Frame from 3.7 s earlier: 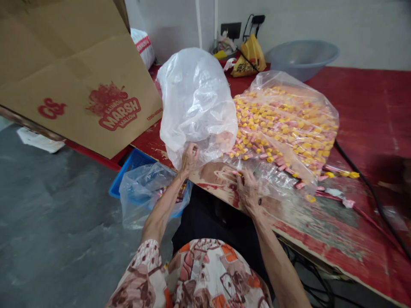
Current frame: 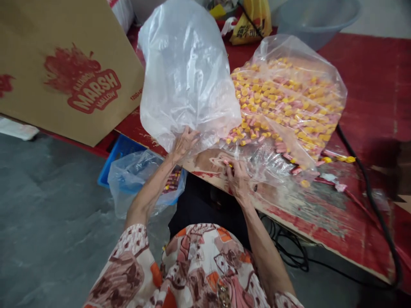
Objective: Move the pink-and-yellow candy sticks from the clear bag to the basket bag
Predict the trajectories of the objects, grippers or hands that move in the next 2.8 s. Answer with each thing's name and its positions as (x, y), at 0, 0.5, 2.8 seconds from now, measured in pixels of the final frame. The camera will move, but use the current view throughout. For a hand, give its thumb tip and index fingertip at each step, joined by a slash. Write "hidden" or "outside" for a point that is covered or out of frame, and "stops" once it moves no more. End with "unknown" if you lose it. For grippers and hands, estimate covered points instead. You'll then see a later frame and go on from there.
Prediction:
left hand: (196, 138)/(198, 133) (216, 146)/(210, 145) (228, 162)/(229, 166)
right hand: (230, 164)/(226, 162) (224, 158)/(225, 163) (241, 174)/(237, 174)

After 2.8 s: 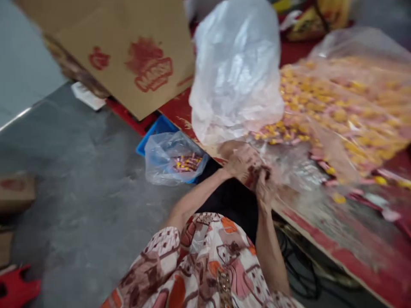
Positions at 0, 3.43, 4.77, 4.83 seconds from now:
pink-and-yellow candy stick: hidden (297, 142) (266, 156) (262, 155)
left hand: (253, 155)/(254, 157) (236, 118)/(232, 119) (258, 145)/(253, 143) (260, 147)/(255, 146)
right hand: (264, 168)/(260, 168) (297, 142)/(295, 143) (269, 154)/(270, 157) (265, 155)/(266, 157)

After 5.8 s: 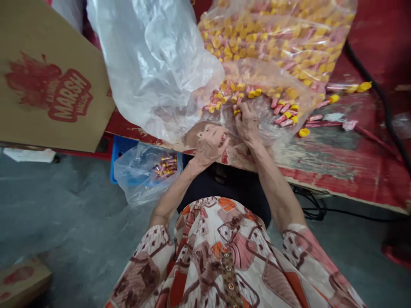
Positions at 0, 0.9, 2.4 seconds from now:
pink-and-yellow candy stick: (236, 111) (230, 128) hidden
left hand: (225, 139)/(224, 137) (179, 125)/(179, 123) (217, 132)/(218, 132)
right hand: (239, 115)/(232, 110) (227, 126)/(229, 131) (251, 133)/(245, 130)

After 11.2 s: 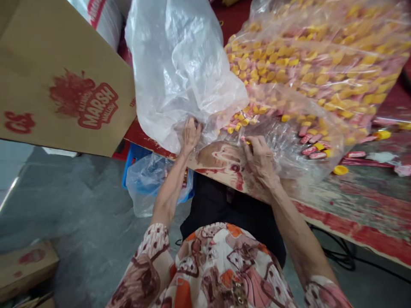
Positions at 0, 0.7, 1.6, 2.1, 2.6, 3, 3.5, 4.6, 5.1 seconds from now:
pink-and-yellow candy stick: (245, 141) (233, 150) (231, 149) (224, 145) (240, 144) (229, 159) hidden hidden hidden
pink-and-yellow candy stick: hidden hidden hidden (267, 126) (270, 124) (259, 131) (257, 131) (265, 133) (266, 135)
left hand: (200, 122)/(196, 126) (231, 146)/(227, 144) (230, 146)/(229, 143) (226, 145)/(222, 144) (244, 146)/(237, 146) (226, 145)/(227, 145) (175, 164)/(176, 163) (191, 183)/(196, 174) (194, 180)/(196, 175)
right hand: (247, 141)/(243, 142) (240, 147)/(237, 145) (275, 118)/(270, 115) (265, 130)/(261, 128) (267, 124)/(261, 124) (257, 132)/(253, 130) (258, 136)/(254, 129) (262, 136)/(264, 133) (262, 137)/(263, 134)

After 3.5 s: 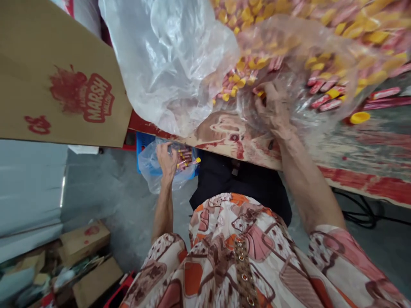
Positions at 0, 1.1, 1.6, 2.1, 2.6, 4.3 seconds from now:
pink-and-yellow candy stick: (258, 92) (267, 92) (268, 94) (267, 92) (286, 86) hidden
left hand: (175, 143)/(176, 143) (196, 161)/(201, 152) (199, 158)/(201, 154) (181, 145)/(184, 142) (206, 135)/(205, 130) (202, 152)/(205, 144)
right hand: (259, 98)/(255, 91) (263, 97)/(266, 93) (263, 97)/(264, 94) (265, 95)/(265, 93) (282, 87)/(282, 84) (290, 140)/(289, 129)

